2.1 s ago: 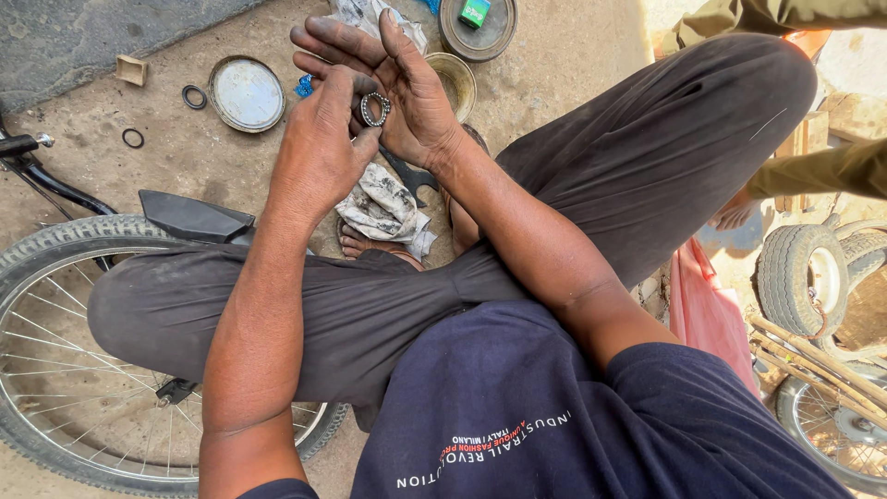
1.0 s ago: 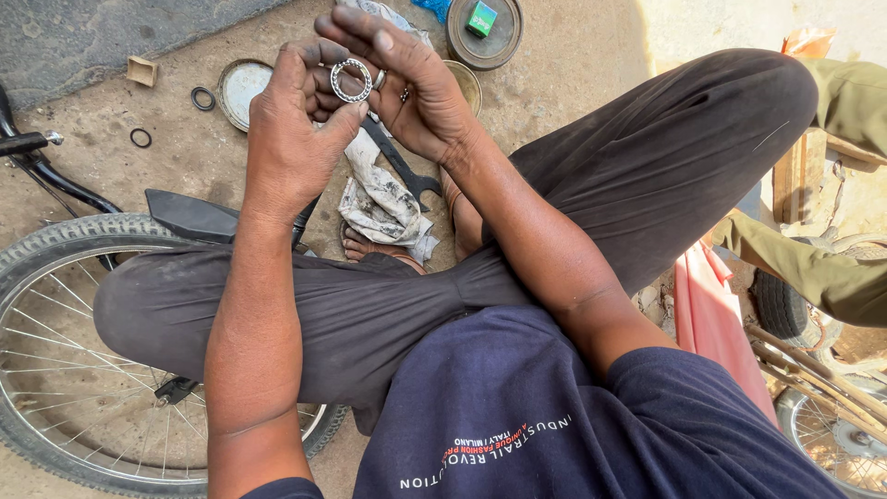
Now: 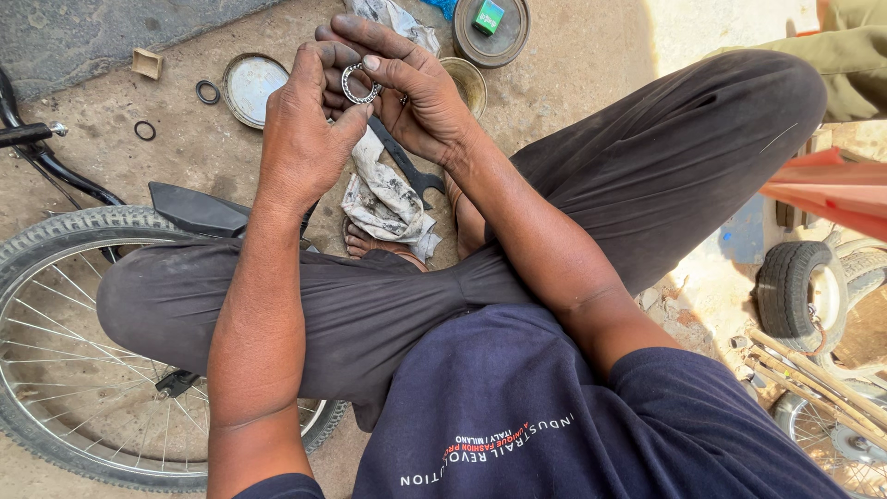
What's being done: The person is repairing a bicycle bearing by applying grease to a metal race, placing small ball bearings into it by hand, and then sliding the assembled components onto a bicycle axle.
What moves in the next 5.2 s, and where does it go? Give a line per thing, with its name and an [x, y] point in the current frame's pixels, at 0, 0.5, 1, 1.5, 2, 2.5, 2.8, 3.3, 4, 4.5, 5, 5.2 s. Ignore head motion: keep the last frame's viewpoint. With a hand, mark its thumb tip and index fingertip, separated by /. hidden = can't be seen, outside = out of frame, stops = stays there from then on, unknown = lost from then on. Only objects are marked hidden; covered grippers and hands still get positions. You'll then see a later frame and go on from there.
metal bearing race ring: [360, 83] [360, 89] [362, 89] [358, 84] [394, 113] [388, 107] [393, 103] [365, 71] [393, 115] [391, 107] [362, 77] [355, 75]
small loose steel balls: [405, 100] [400, 101] [402, 98] [417, 81] [413, 90] [403, 99] stops
left hand: [370, 103]/[349, 59] [369, 108]/[350, 67] [369, 107]/[351, 64] [375, 110]/[349, 63] [396, 144]/[392, 82] [394, 129]/[379, 83] [397, 125]/[388, 77] [379, 98]/[361, 51] [396, 139]/[386, 92] [397, 130]/[390, 85] [372, 99]/[355, 52] [369, 97]/[350, 49]
right hand: [371, 65]/[341, 18] [364, 78]/[339, 28] [369, 75]/[342, 24] [427, 17]/outside [441, 7]/[360, 5] [427, 16]/[342, 17] [422, 13]/[342, 14] [402, 37]/[354, 9] [420, 20]/[340, 26] [415, 20]/[354, 15] [379, 61]/[347, 10] [395, 39]/[350, 9]

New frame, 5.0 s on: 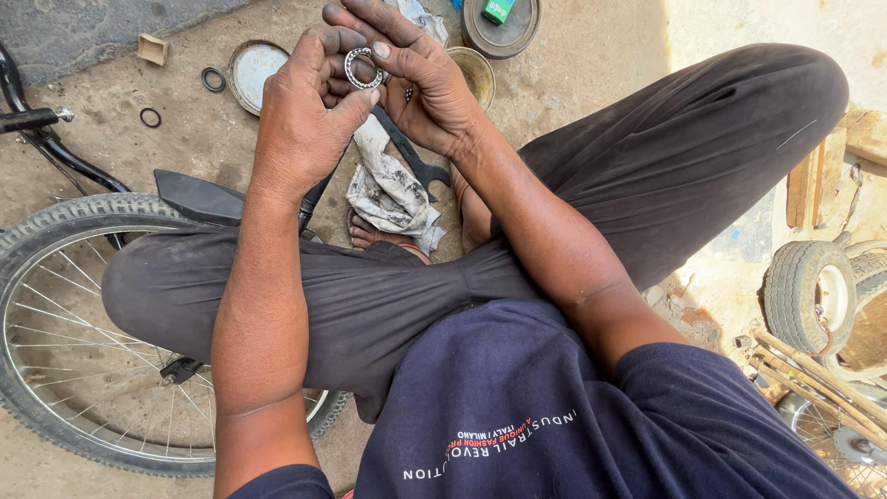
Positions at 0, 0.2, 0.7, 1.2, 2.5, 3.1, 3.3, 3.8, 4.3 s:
metal bearing race ring: [364, 68] [357, 66] [335, 56] [330, 61] [333, 51] [329, 47] [329, 50] [329, 75] [342, 89]
left hand: [374, 91]/[358, 43] [372, 89]/[353, 40] [324, 45]/[332, 31] [310, 36]/[329, 36] [321, 49]/[332, 22] [297, 36]/[323, 15] [297, 37]/[322, 17] [334, 69]/[337, 51] [348, 85]/[354, 71]
right hand: [382, 52]/outside [399, 30]/outside [404, 54]/[389, 60] [397, 48]/[376, 55] [399, 47]/[376, 54] [397, 54]/[378, 53] [400, 58]/[378, 39] [382, 59]/[374, 42] [366, 78]/[360, 64]

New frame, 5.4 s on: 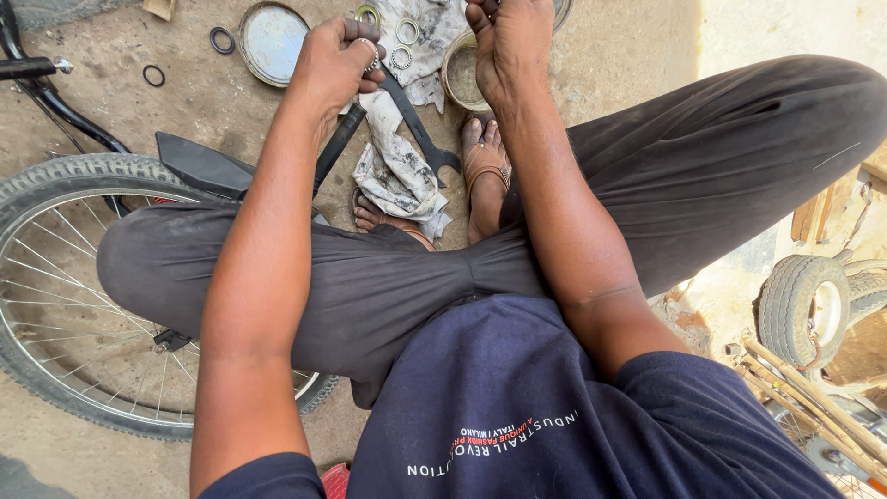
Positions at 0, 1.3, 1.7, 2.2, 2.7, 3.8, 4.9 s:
metal bearing race ring: [367, 55] [424, 10] stops
metal bearing race ring: [401, 58] [401, 58] [401, 58] [412, 63] [434, 73] [405, 51] [416, 61]
small loose steel balls: hidden hidden [525, 19] [510, 12] [474, 46] hidden hidden
left hand: [373, 44]/[376, 36] [395, 55]/[391, 28] [400, 71]/[392, 46] [408, 53]/[398, 19] [442, 99]/[425, 43] [413, 72]/[387, 27] [427, 83]/[408, 37]
right hand: outside outside outside outside outside [425, 21]/outside outside

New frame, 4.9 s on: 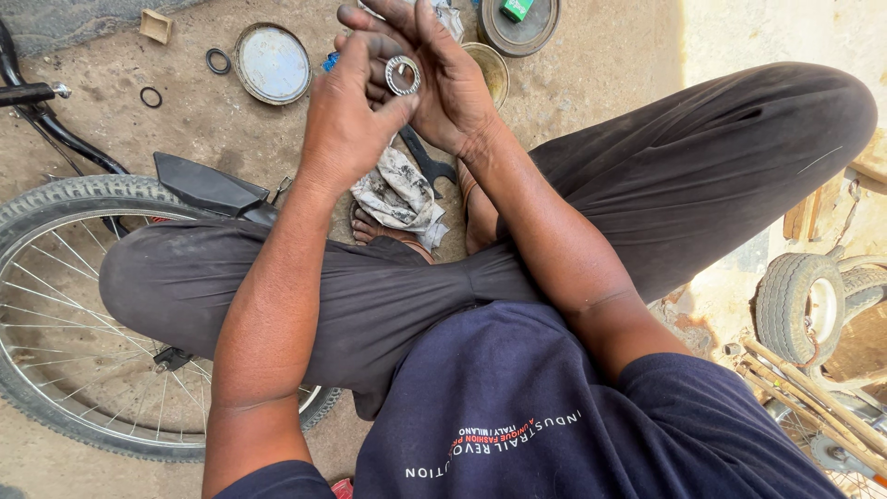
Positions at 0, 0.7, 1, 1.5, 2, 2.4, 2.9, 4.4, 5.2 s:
metal bearing race ring: [402, 76] [376, 54] [342, 36] hidden hidden hidden [286, 44] [318, 48] [327, 56]
open yellowish round tin: [478, 75] [478, 75] [471, 79] [460, 84] [479, 78] stops
left hand: [413, 97]/[393, 54] [393, 72]/[365, 33] [354, 42]/[345, 7] unknown
right hand: [431, 11]/outside [423, 19]/outside [420, 91]/[428, 24] [458, 115]/[441, 52] [419, 98]/[417, 93] [426, 102]/[422, 96] [426, 99]/[421, 93] [385, 29]/[392, 18] [343, 30]/[347, 26]

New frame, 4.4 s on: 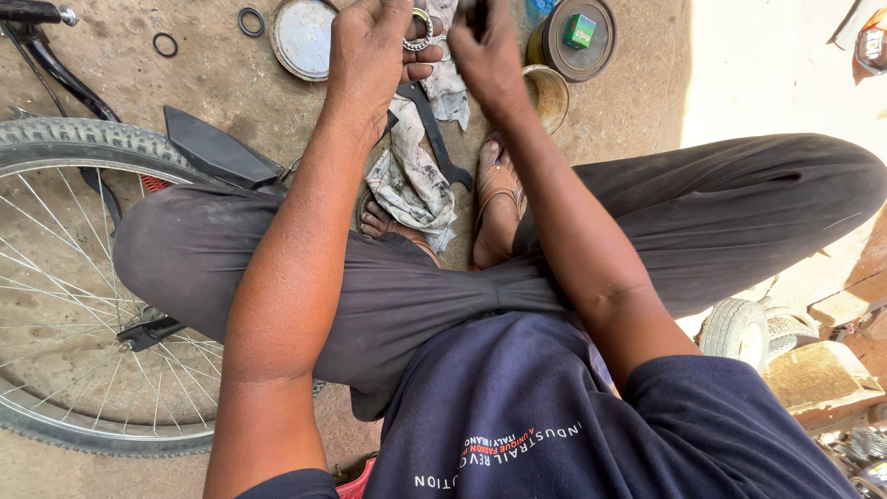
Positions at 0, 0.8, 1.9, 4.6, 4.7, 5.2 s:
metal bearing race ring: [414, 29] [415, 40] [381, 11] [351, 14] stops
left hand: outside/[424, 8] [404, 4]/[425, 9] outside outside outside outside
right hand: [457, 30]/[466, 22] [435, 19]/[438, 16] [388, 66]/[396, 57] outside [415, 5]/outside [392, 65]/[383, 44]

